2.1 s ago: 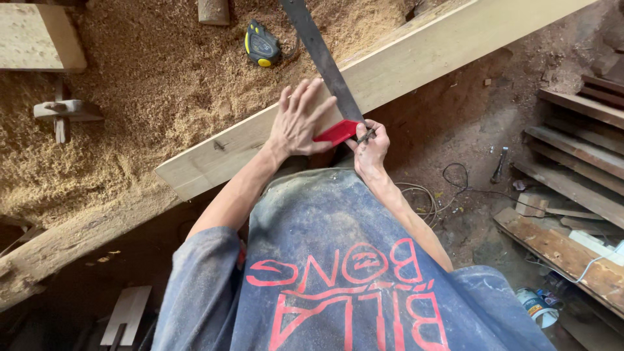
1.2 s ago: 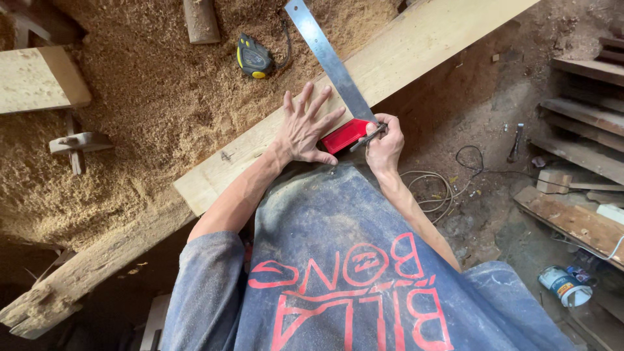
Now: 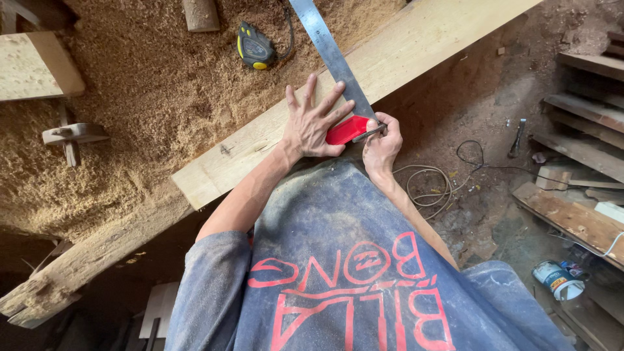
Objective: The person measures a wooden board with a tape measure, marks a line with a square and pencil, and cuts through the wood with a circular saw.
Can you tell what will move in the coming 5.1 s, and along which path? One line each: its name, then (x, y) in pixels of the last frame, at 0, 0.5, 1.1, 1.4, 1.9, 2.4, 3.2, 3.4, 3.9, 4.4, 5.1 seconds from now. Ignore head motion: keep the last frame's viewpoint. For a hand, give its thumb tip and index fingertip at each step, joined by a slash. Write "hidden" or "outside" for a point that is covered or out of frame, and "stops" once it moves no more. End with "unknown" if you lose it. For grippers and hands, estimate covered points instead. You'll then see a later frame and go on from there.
try square with red handle: (337, 70) (336, 71) (323, 73) (323, 76) (328, 78) (353, 73) outside outside hidden hidden hidden
dark pencil: (369, 133) (369, 130) (377, 69) (374, 79) (395, 77) (374, 87) outside outside outside hidden hidden
pale wooden board: (366, 78) (366, 78) (366, 78) (366, 78) (366, 78) (366, 78) (366, 78) (366, 78) (366, 78) (431, 8) (326, 45)
left hand: (343, 150)/(352, 104) (339, 150)/(350, 103) (337, 149)/(349, 101) (337, 149)/(350, 102) (337, 149)/(349, 101) (342, 138)/(347, 89) (366, 88)/(358, 26) (364, 90)/(361, 32) (359, 88)/(356, 28) (351, 78)/(356, 33) (258, 83)/(256, 73)
right hand: (372, 119)/(376, 117) (375, 116)/(376, 114) (358, 66)/(358, 59) (359, 75)/(356, 72) (373, 77)/(370, 72) (360, 113)/(372, 116) outside outside outside outside outside

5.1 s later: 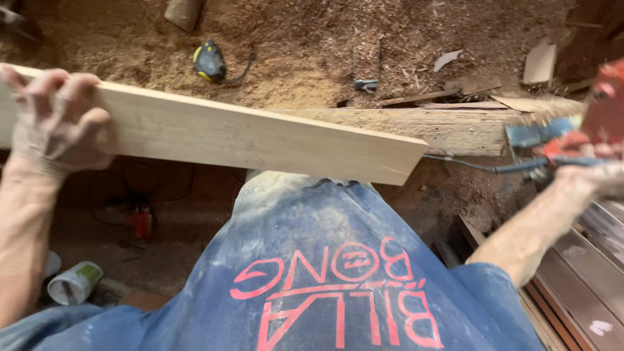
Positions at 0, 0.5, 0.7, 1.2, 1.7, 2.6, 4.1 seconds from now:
red circular saw: (590, 132) (459, 245) (387, 255) (312, 251) (314, 244) (324, 224) (316, 237)
pale wooden board: (166, 125) (212, 103) (286, 113) (268, 107) (220, 80) (219, 68) (225, 69)
small wooden support block: hidden (242, 121) (242, 121) (242, 121) (242, 121) (233, 115) (227, 128)
left hand: (101, 122)/(98, 115) (179, 116)/(174, 103) (224, 131)/(227, 113) (217, 134)/(229, 88) (181, 107)/(192, 66) (242, 124)/(227, 123) (196, 100)/(190, 49)
right hand: (609, 144)/(604, 140) (470, 245)/(472, 251) (395, 256)/(395, 262) (312, 251)/(306, 257) (304, 245)/(297, 248) (317, 234)/(311, 237) (313, 234)/(311, 235)

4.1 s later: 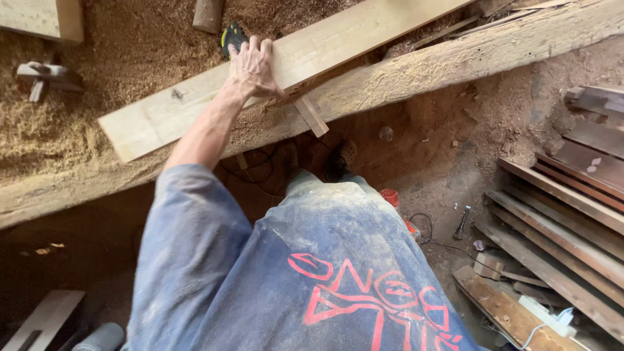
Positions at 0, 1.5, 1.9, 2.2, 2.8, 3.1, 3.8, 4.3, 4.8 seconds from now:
red circular saw: (400, 213) (400, 203) (411, 203) (434, 191) (362, 141) (343, 130) (334, 133) stops
pale wooden board: (297, 59) (338, 95) (334, 96) (328, 91) (321, 88) (314, 87) (302, 94) stops
left hand: (279, 94)/(266, 46) (312, 132)/(318, 95) (271, 152)/(276, 106) (262, 141)/(269, 95) (274, 112)/(255, 79) (267, 114)/(252, 79) (285, 123)/(256, 86) stops
right hand: (408, 206)/(406, 207) (401, 207)/(403, 206) (407, 202)/(410, 200) (431, 196)/(437, 191) (381, 167)/(386, 153) (380, 136)/(368, 134) (382, 129)/(364, 144) (380, 134)/(364, 148) (379, 138)/(362, 149)

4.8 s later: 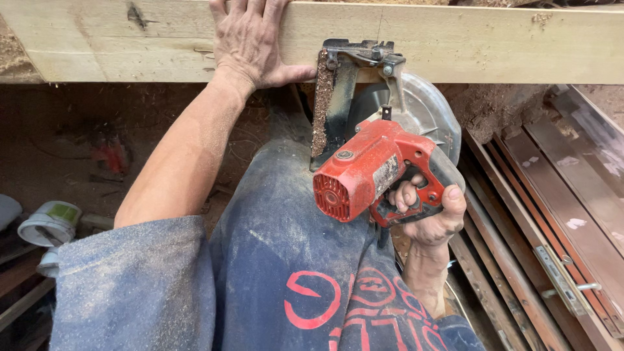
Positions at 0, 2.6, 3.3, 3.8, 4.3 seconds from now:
red circular saw: (385, 141) (383, 142) (380, 137) (379, 131) (382, 125)
pale wooden board: (346, 35) hidden (342, 47) stops
right hand: (458, 191)/(419, 180) (459, 194)/(420, 188) (458, 190)/(416, 183) (458, 185)/(418, 178) (462, 179)/(421, 173)

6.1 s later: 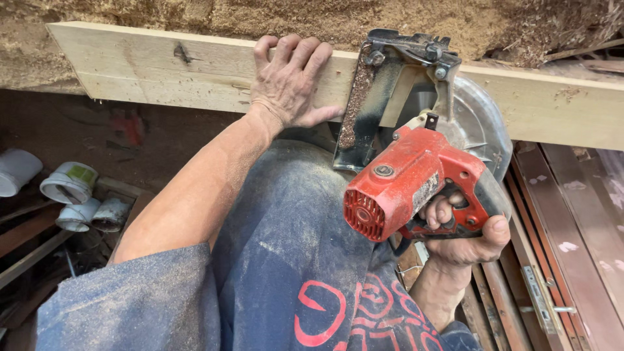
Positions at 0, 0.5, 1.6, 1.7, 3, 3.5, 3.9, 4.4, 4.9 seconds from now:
red circular saw: (421, 146) (424, 143) (429, 126) (428, 123) outside outside (530, 345) outside outside
pale wooden board: (371, 90) (366, 87) (387, 88) (388, 89) (421, 109) (593, 99) stops
shorter pale wooden board: hidden hidden hidden hidden hidden (203, 62) (216, 54) (171, 24) (196, 54)
left hand: (338, 111)/(324, 47) (337, 111)/(323, 47) (335, 110)/(322, 43) (335, 110)/(322, 43) (322, 85)/(328, 21) (335, 84)/(328, 10) (324, 64)/outside (292, 35)/outside (282, 71)/(227, 76)
right hand: (507, 224)/(455, 208) (492, 224)/(457, 204) (462, 192)/(469, 177) (464, 189)/(471, 173) (512, 174)/(529, 139) (520, 173)/(523, 162) (459, 256)/(470, 242) (605, 274)/outside outside

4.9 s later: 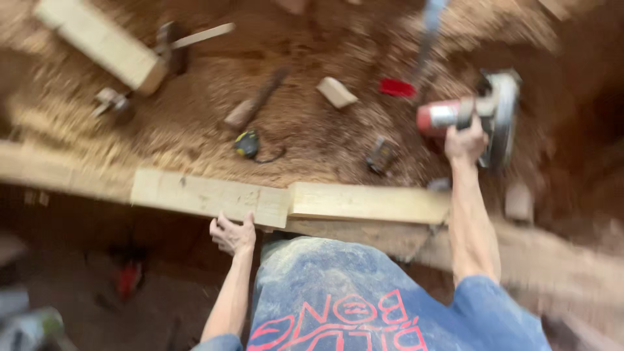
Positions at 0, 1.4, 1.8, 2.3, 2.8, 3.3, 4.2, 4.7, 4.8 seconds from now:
red circular saw: (473, 117) (313, 201) stops
pale wooden board: (371, 203) (371, 203) (371, 203) (340, 231) (326, 217) (332, 214) (203, 214) (180, 215) (183, 217)
shorter pale wooden board: (210, 197) (173, 153) (131, 77) (125, 73) (125, 73) (125, 73) (125, 73) hidden hidden
small wooden support block: hidden (81, 293) (81, 293) (81, 293) (81, 293) (218, 226) (251, 246) hidden hidden
left hand: (251, 214)/(221, 213) (143, 199)/(158, 174) (45, 84)/(49, 83) (184, 222)/(184, 219) (203, 237)/(198, 233) (253, 244)/(250, 227) (183, 204)/(205, 191) (156, 207)/(176, 201) (162, 208)/(180, 207)
right hand: (454, 123)/(470, 112) (224, 234)/(226, 228) (257, 228)/(261, 222) (319, 223)/(317, 197) (340, 236)/(325, 208) (340, 227)/(334, 209) (230, 198)/(229, 190) (284, 224)/(298, 211) (284, 226)/(296, 214)

